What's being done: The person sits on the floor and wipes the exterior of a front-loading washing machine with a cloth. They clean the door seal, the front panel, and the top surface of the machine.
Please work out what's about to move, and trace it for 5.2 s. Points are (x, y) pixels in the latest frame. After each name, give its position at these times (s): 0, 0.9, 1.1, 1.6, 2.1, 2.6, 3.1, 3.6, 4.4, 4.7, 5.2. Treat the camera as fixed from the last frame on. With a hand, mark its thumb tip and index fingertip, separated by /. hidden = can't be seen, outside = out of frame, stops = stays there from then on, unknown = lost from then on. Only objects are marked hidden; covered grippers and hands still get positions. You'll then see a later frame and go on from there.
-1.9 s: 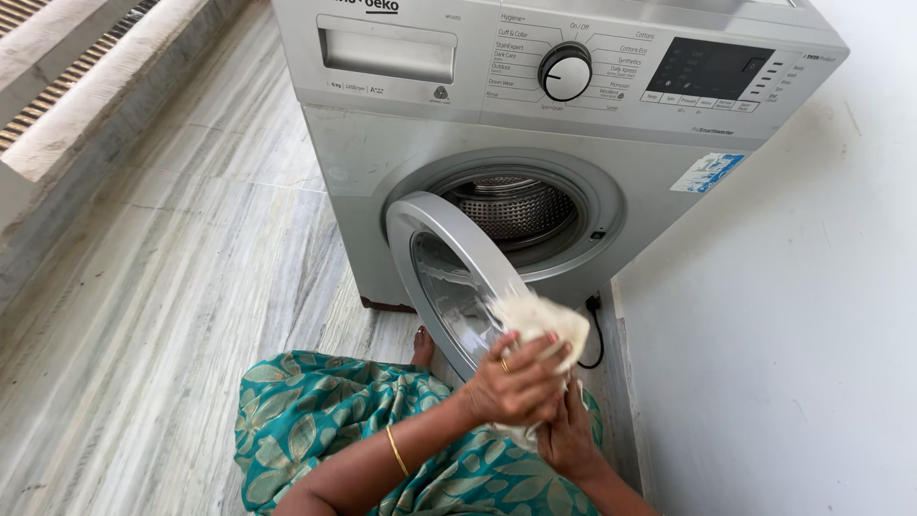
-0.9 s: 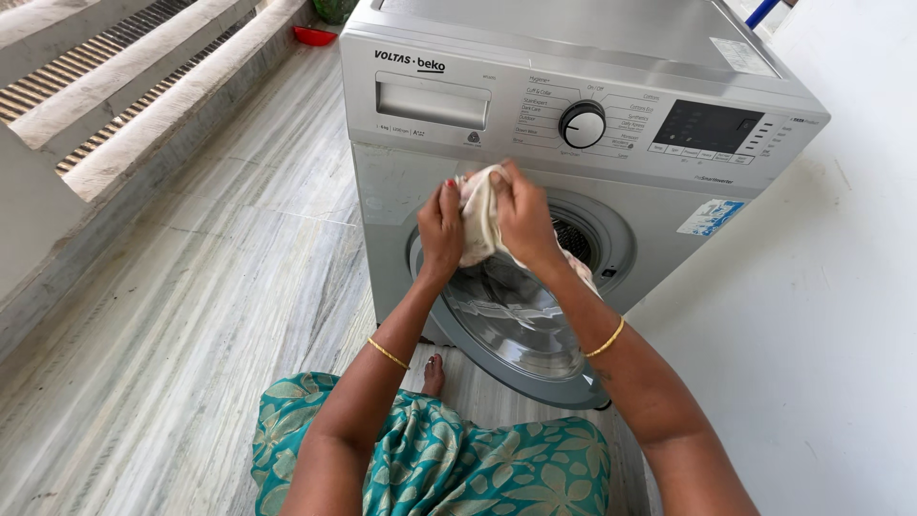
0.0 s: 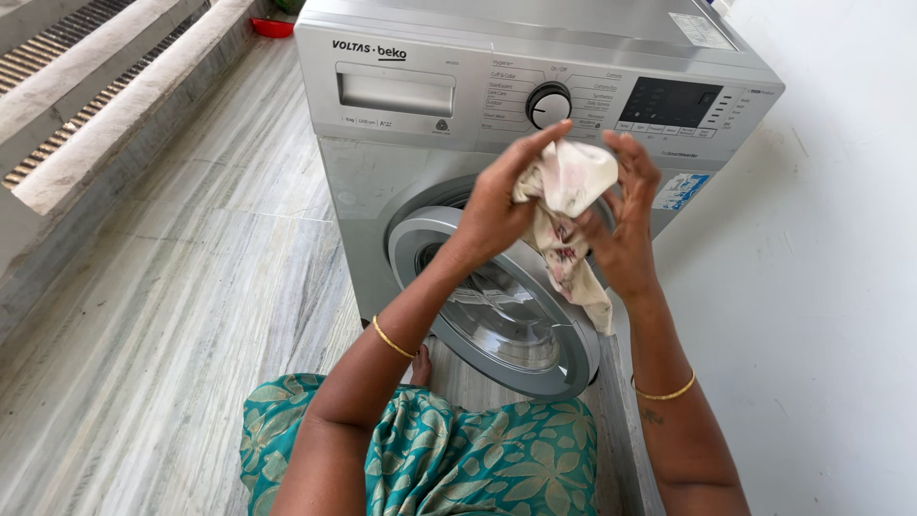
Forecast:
cream cleaning cloth: (570, 208) (494, 283) (462, 247) (457, 241) (557, 332) (513, 271) (437, 219) (519, 260) (606, 268) (525, 201) (471, 239)
round washing machine door: (494, 308) (477, 323) (485, 324) (489, 324) (471, 311) (466, 309) (493, 297) (498, 302) (485, 269) (488, 244) (491, 237)
left hand: (545, 188)/(564, 122) (497, 266)/(500, 248) (451, 221)/(457, 219) (444, 214)/(449, 212) (594, 392)/(577, 380) (535, 279)/(533, 271) (412, 202)/(415, 202) (514, 243)/(513, 230) (590, 272)/(601, 252) (496, 224)/(530, 211) (448, 263)/(445, 248)
right hand: (568, 216)/(618, 153) (502, 310)/(514, 261) (464, 253)/(470, 216) (457, 246)/(465, 216) (558, 412)/(566, 382) (531, 333)/(557, 286) (428, 233)/(441, 209) (512, 288)/(524, 244) (574, 294)/(607, 263) (529, 251)/(533, 213) (469, 246)/(499, 223)

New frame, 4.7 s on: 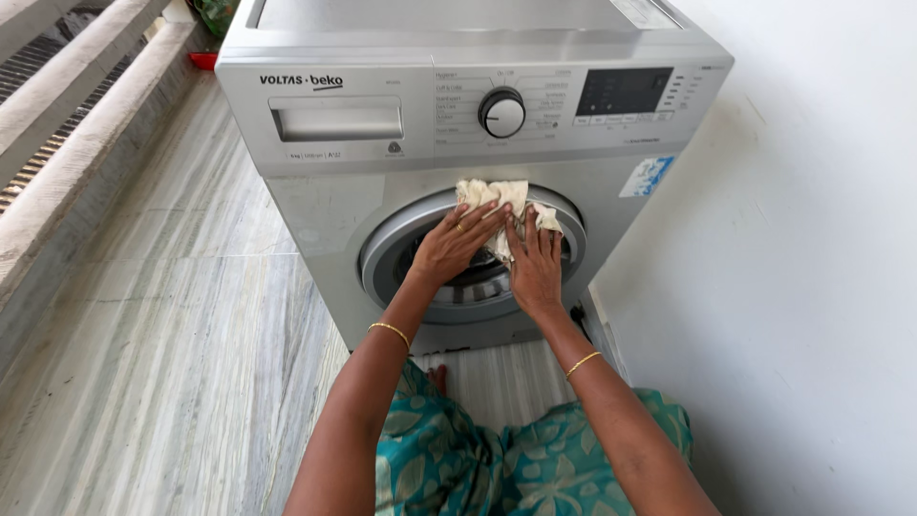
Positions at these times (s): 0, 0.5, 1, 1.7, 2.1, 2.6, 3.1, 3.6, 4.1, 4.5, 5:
cream cleaning cloth: (504, 208) (457, 251) (468, 273) (449, 285) (486, 249) (467, 273) (485, 283) (442, 290) (473, 260) (479, 281) (472, 272)
left hand: (478, 235)/(511, 218) (437, 279)/(432, 264) (464, 296)/(457, 281) (448, 310)/(436, 290) (478, 264)/(476, 246) (472, 308)/(460, 281) (466, 286)/(446, 267) (452, 270)/(437, 262) (438, 278)/(431, 286) (452, 255)/(453, 245) (436, 263)/(427, 257)
right hand: (517, 258)/(514, 219) (456, 258)/(482, 230) (477, 284)/(477, 266) (455, 297)/(458, 282) (485, 253)/(501, 232) (471, 287)/(471, 270) (504, 263)/(503, 235) (416, 293)/(433, 277) (480, 232)/(493, 234) (475, 266)/(500, 261) (451, 288)/(461, 277)

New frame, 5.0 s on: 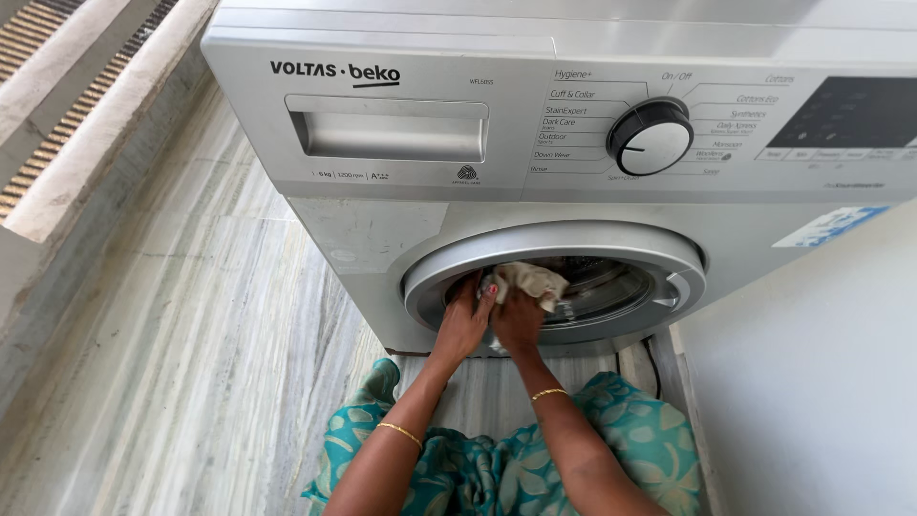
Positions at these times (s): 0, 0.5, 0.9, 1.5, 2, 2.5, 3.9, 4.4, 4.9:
cream cleaning cloth: (527, 284) (532, 287) (548, 289) (485, 285) (513, 260) (544, 317) (500, 304) (542, 286) (555, 304)
left hand: (493, 289)/(480, 273) (489, 305)/(486, 303) (490, 293)/(483, 273) (460, 313)/(448, 283) (425, 291)/(386, 246) (433, 288)/(388, 251) (434, 280)/(408, 251) (431, 283)/(404, 252) (427, 281)/(399, 251)
right hand: (501, 301)/(513, 287) (471, 273)/(494, 243) (493, 282)/(505, 253) (519, 264)/(495, 260) (507, 252)/(534, 244) (506, 360)/(497, 314) (488, 302)/(512, 279) (533, 299)/(545, 280) (512, 313)/(552, 281)

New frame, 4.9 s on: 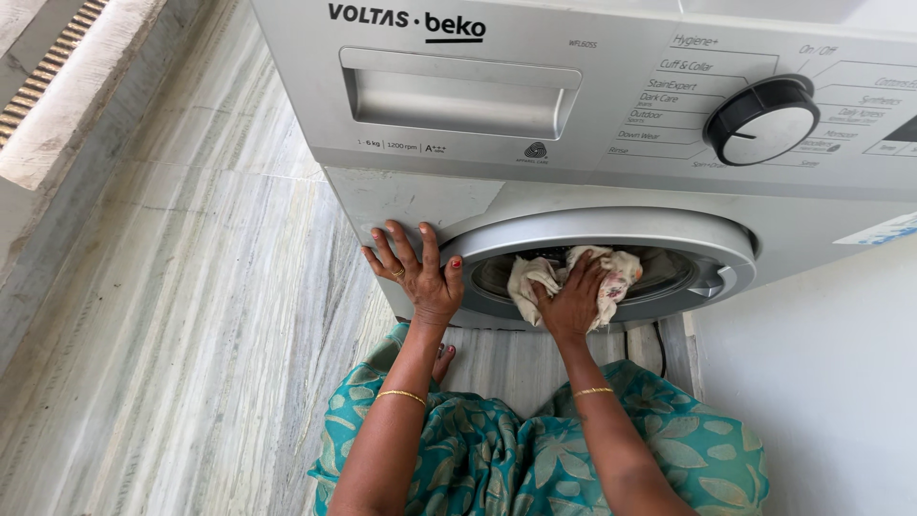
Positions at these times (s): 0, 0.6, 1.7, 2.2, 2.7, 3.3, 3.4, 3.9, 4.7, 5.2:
cream cleaning cloth: (576, 281) (589, 263) (610, 291) (600, 273) (498, 263) (645, 229) (620, 231) (487, 268) (586, 218) (611, 213)
left hand: (456, 257)/(428, 224) (409, 243)/(374, 217) (396, 233)/(350, 219) (452, 240)/(375, 226) (429, 238)/(379, 222) (416, 237)/(373, 223) (413, 238)/(372, 222) (407, 239)/(353, 219) (551, 306)/(524, 217) (590, 219)/(606, 175)
right hand: (530, 288)/(575, 257) (594, 230)/(596, 220) (603, 309)/(575, 280) (573, 296)/(579, 251) (479, 245)/(483, 240) (654, 202)/(648, 206) (606, 204)/(617, 203) (434, 272)/(456, 250) (549, 290)/(579, 233) (624, 261)/(632, 187)

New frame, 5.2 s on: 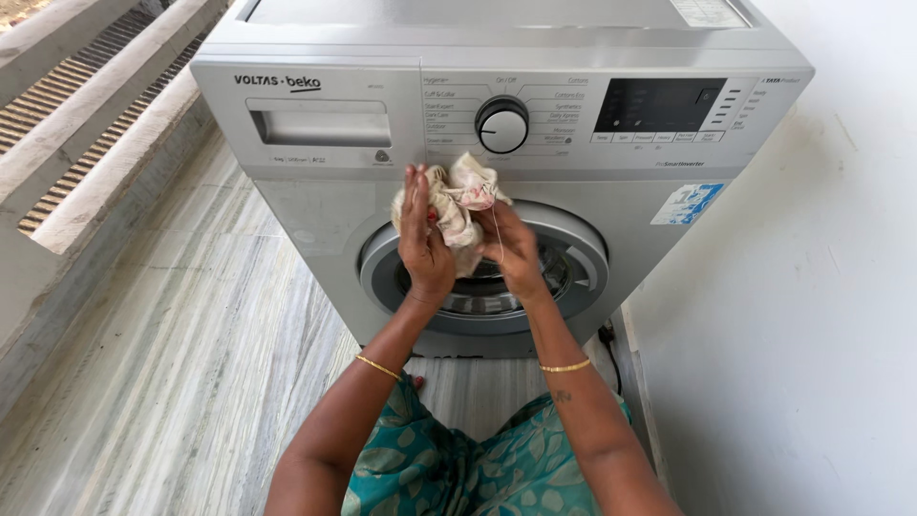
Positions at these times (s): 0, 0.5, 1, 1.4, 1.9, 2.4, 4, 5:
cream cleaning cloth: (453, 209) (507, 179) (638, 177) (510, 168) (325, 224) (378, 96) (251, 16) (349, 178)
left hand: (426, 210)/(421, 176) (499, 227)/(540, 212) (621, 222)/(666, 212) (505, 212)/(542, 190) (364, 250)/(357, 230) (459, 127)/(458, 81) outside/(279, 0) (392, 218)/(402, 199)
right hand: (483, 249)/(483, 195) (648, 231)/(686, 211) (636, 240)/(675, 220) (594, 237)/(643, 210) (570, 202)/(626, 170) (576, 194)/(625, 165) (571, 192)/(613, 161) (583, 209)/(623, 177)

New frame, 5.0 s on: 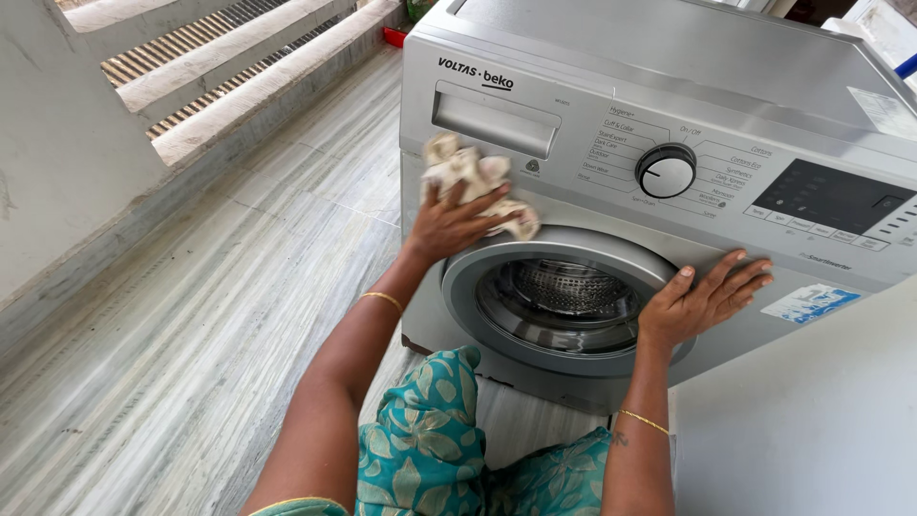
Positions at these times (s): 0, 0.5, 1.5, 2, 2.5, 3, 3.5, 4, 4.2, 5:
cream cleaning cloth: (473, 181) (461, 90) (489, 101) (583, 68) (677, 110) (541, 25) (909, 132) (655, 73) (582, 56) hidden
left hand: (496, 227)/(516, 213) (515, 143)/(520, 105) (533, 136)/(540, 100) (627, 96)/(592, 31) (723, 43)/(707, 19) (500, 30)/(497, 30) (496, 22)/(492, 8) (488, 15)/(480, 25) (482, 19)/(474, 25) (479, 19)/(468, 53)
right hand: (691, 272)/(740, 254) (691, 273)/(739, 254) (687, 275)/(733, 258) (676, 267)/(725, 248) (719, 210)/(789, 173) (520, 36)/(524, 17) (910, 136)/outside (621, 56)/(625, 64) (534, 37)/(539, 36) unknown

